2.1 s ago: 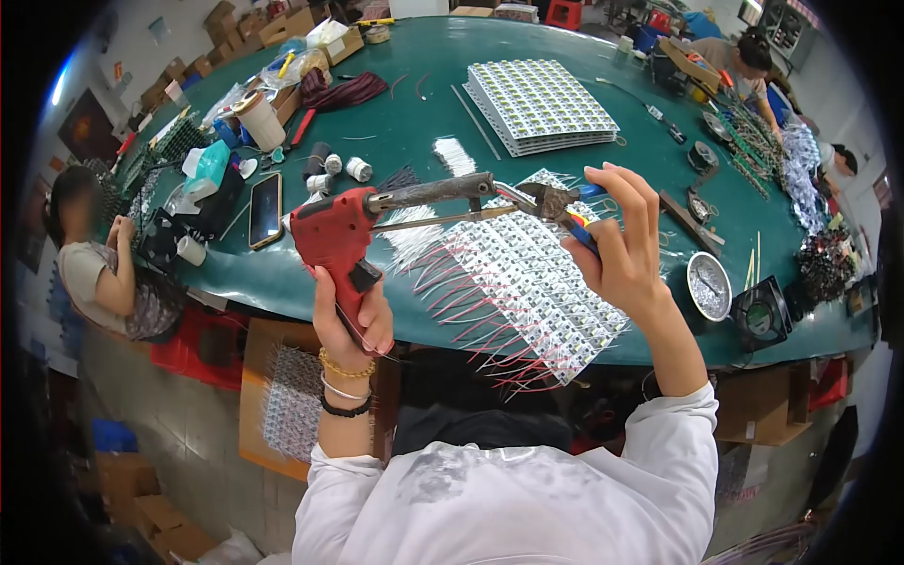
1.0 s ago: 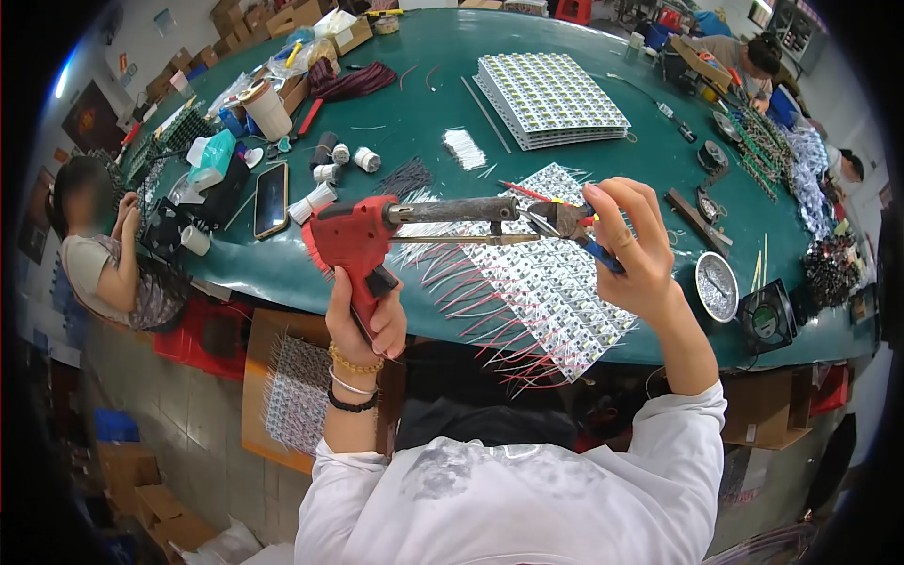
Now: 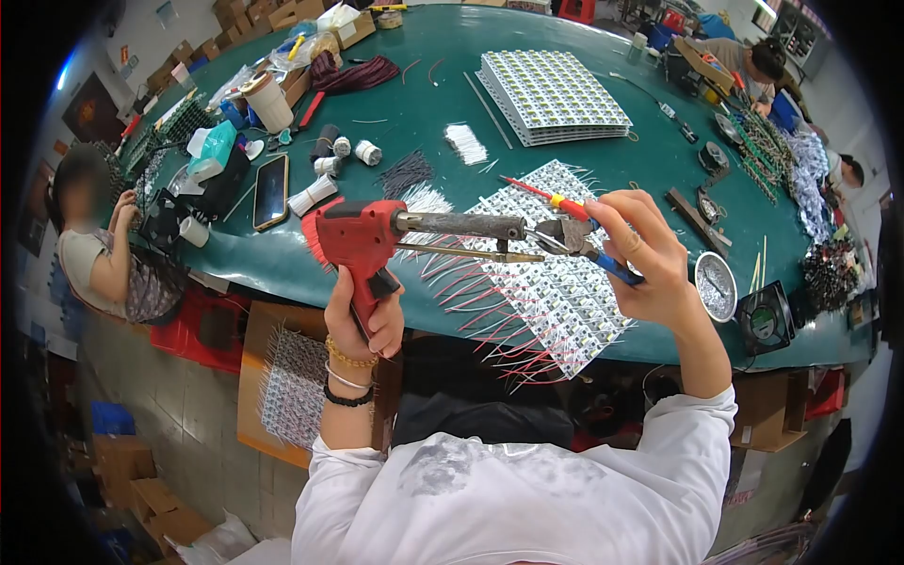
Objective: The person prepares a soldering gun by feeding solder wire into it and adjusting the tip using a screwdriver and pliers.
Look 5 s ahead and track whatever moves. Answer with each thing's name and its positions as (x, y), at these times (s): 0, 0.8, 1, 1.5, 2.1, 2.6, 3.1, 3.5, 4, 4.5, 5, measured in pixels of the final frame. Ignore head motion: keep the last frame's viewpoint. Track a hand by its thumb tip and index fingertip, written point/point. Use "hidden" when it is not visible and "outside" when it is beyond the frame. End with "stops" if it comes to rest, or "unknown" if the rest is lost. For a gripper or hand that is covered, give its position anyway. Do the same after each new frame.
red soldering gun: (363, 237) (346, 238) (349, 245) (349, 239) (438, 207) (446, 214) (445, 222) (456, 227) (462, 236) (488, 257) (496, 261)
blue-handled pliers: (582, 240) (550, 251) stops
thin solder wire: hidden hidden hidden (440, 367) (621, 414) (588, 396) (578, 388) (531, 368) (512, 360) (522, 342) (525, 354)
left hand: (335, 264)/(383, 283) (317, 294)/(378, 272) (334, 306)/(380, 276) (362, 306)/(391, 310) (438, 280)/(432, 235) (464, 280)/(428, 228) (476, 288)/(417, 228) (491, 296)/(421, 232) (504, 303)/(422, 235) (525, 329)/(442, 246) (528, 336)/(451, 252)
right hand: (616, 256)/(591, 203) (552, 279)/(558, 235) (543, 296)/(549, 246) (470, 395)/(462, 386) (639, 440)/(648, 436) (604, 420)/(608, 413) (587, 409)/(589, 398) (540, 396)/(541, 375) (516, 371)/(507, 370) (519, 362)/(507, 371) (527, 366)/(516, 380)

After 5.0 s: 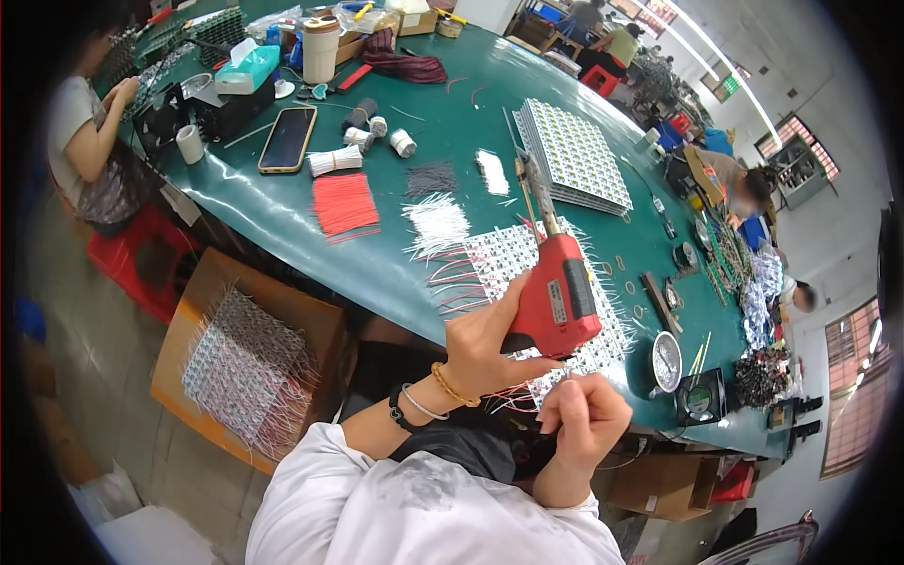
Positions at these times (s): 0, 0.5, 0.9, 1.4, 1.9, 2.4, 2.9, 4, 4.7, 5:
red soldering gun: (559, 290) (562, 288) (570, 300) (574, 304) (595, 343) (360, 204) (354, 187) (530, 429) (386, 274) (379, 224)
blue-handled pliers: (552, 298) (552, 298) (552, 298) (552, 298) (552, 298) (552, 298) (550, 294) (544, 290) (615, 278) (555, 277)
thin solder wire: (568, 374) (567, 369) (574, 372) (575, 381) (579, 433) (266, 269) (274, 267) hidden hidden hidden
left hand: (563, 361)/(525, 270) (563, 362)/(527, 269) (568, 372)/(536, 278) (570, 376)/(540, 284) (578, 398)/(561, 317) (286, 271)/(377, 281) (284, 245)/(373, 231) (463, 426)/(504, 411) (400, 337)/(405, 320) (363, 305)/(400, 275)
right hand: (568, 384)/(553, 396) (563, 381)/(553, 385) (571, 379)/(562, 380) (569, 391)/(564, 388) (630, 430)/(620, 437) (567, 325)/(590, 317) (549, 316)/(566, 302) (546, 311)/(557, 306) (601, 299)/(597, 291) (555, 301)/(547, 309)

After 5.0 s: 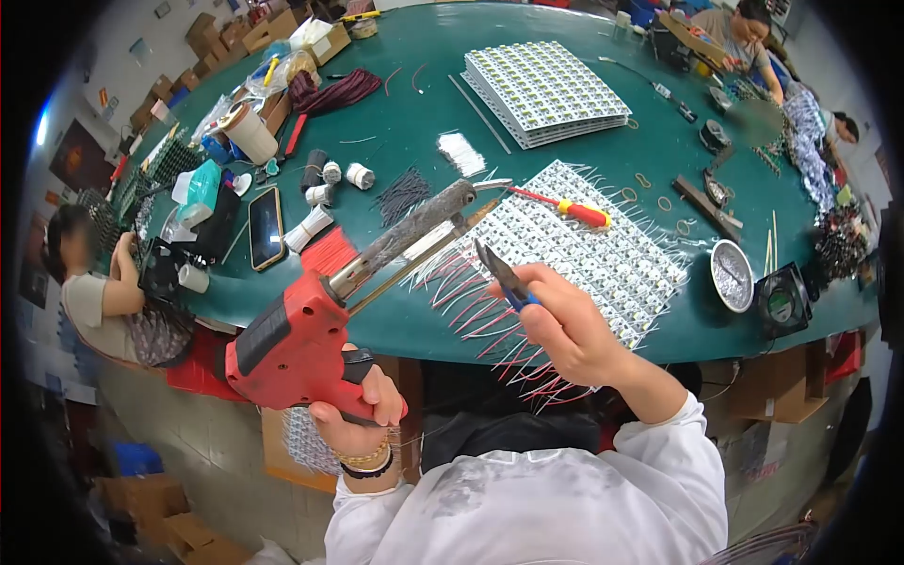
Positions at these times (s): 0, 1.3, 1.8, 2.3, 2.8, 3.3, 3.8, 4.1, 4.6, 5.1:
red soldering gun: (299, 332) (284, 344) (269, 316) (265, 327) (275, 317) (282, 313) (287, 312) (287, 311) (291, 308) (294, 303)
blue-handled pliers: (511, 285) (566, 266) (611, 269) (601, 293) (594, 283) (592, 279) (592, 279) (589, 279) (588, 276) (589, 268)
thin solder wire: hidden (249, 416) (235, 383) (231, 390) (239, 383) (245, 381) (248, 382) (248, 380) stops
left hand: (301, 418)/(354, 352) (268, 415)/(334, 359) (231, 380)/(307, 316) (227, 387)/(300, 309) (231, 368)/(313, 333) (241, 361)/(319, 337) (245, 362)/(321, 337) (246, 361)/(323, 338) (249, 357)/(326, 337) (252, 352)/(328, 334)
right hand: (522, 314)/(523, 319) (571, 303)/(588, 295) (665, 320)/(717, 276) (654, 340)/(701, 297) (642, 330)/(683, 292) (634, 327)/(679, 288) (635, 323)/(679, 287) (636, 321)/(678, 288) (638, 320)/(674, 289) (638, 311)/(673, 281)

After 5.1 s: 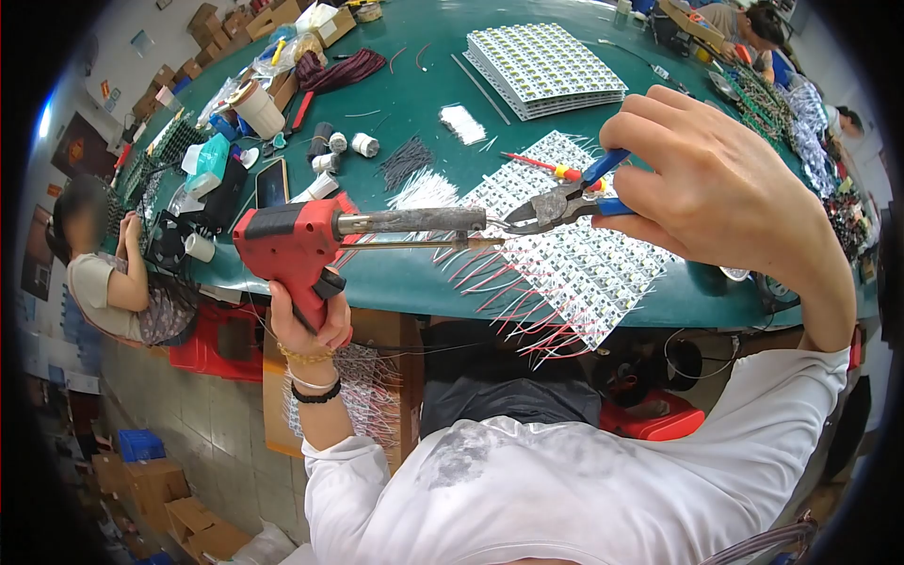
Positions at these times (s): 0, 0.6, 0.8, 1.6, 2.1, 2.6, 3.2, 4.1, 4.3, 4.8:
red soldering gun: (299, 242) (294, 241) (276, 248) (416, 351) (482, 384) (295, 295) (284, 263) (284, 275) stops
blue-handled pliers: (578, 202) (581, 198) (613, 167) (600, 221) (597, 217) (572, 222) (534, 204) (526, 206) stops
left hand: (256, 289)/(330, 272) (254, 293)/(329, 278) (238, 304)/(314, 281) (409, 382)/(382, 332) (426, 396)/(435, 364) (294, 357)/(353, 325) (255, 326)/(349, 330) (260, 346)/(334, 291) stops
right hand: (625, 232)/(655, 200) (626, 226)/(662, 195) (650, 213)/(693, 185) (604, 244)/(621, 232) (592, 237)/(612, 231) (567, 243)/(579, 244) (532, 234)/(542, 246) (518, 240)/(523, 231) (516, 240)/(529, 224) (513, 237)/(537, 222)

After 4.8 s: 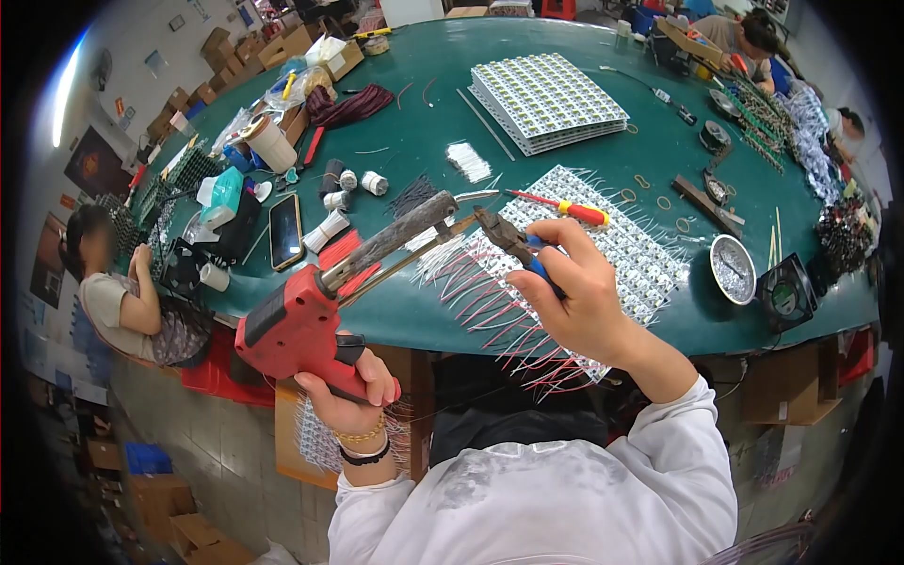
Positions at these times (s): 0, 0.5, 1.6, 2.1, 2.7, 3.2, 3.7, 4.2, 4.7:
red soldering gun: (301, 316) (302, 321) (309, 329) (313, 330) (312, 331) (294, 329) (346, 320) (726, 430) (746, 416)
blue-handled pliers: (523, 249) (519, 256) (503, 265) (514, 262) (505, 264) (613, 185) (635, 174) (636, 184) (636, 184)
left hand: (280, 380)/(350, 334) (283, 385)/(350, 336) (293, 394)/(359, 344) (300, 394)/(365, 345) (301, 397)/(359, 339) (287, 390)/(355, 360) (341, 407)/(409, 363) (681, 478)/(704, 428) (699, 451)/(731, 417)
right hand: (509, 283)/(533, 268) (510, 286)/(513, 278) (504, 293)/(500, 298) (496, 296)/(508, 288) (496, 295)/(501, 288) (612, 199)/(622, 207) (628, 179)/(641, 172) (613, 483)/(619, 455) (704, 435)/(703, 405)

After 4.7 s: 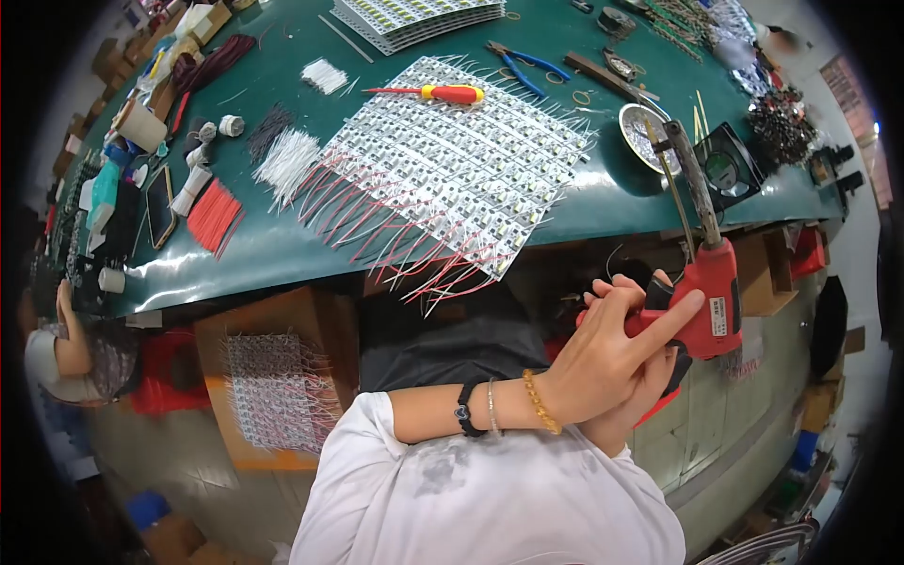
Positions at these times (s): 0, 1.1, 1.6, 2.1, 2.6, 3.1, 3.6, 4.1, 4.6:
red soldering gun: (710, 294) (693, 166) (714, 234) (694, 246) (702, 249) (706, 189) (697, 208) (685, 230) (678, 223)
left hand: (655, 349)/(689, 296) (338, 340)/(335, 352) (164, 502)/(163, 463) unknown
right hand: (657, 326)/(645, 287) (662, 187)/(658, 159) (679, 244)/(680, 217) (658, 262)/(658, 231) (666, 262)/(667, 233) (672, 208)/(669, 181) unknown

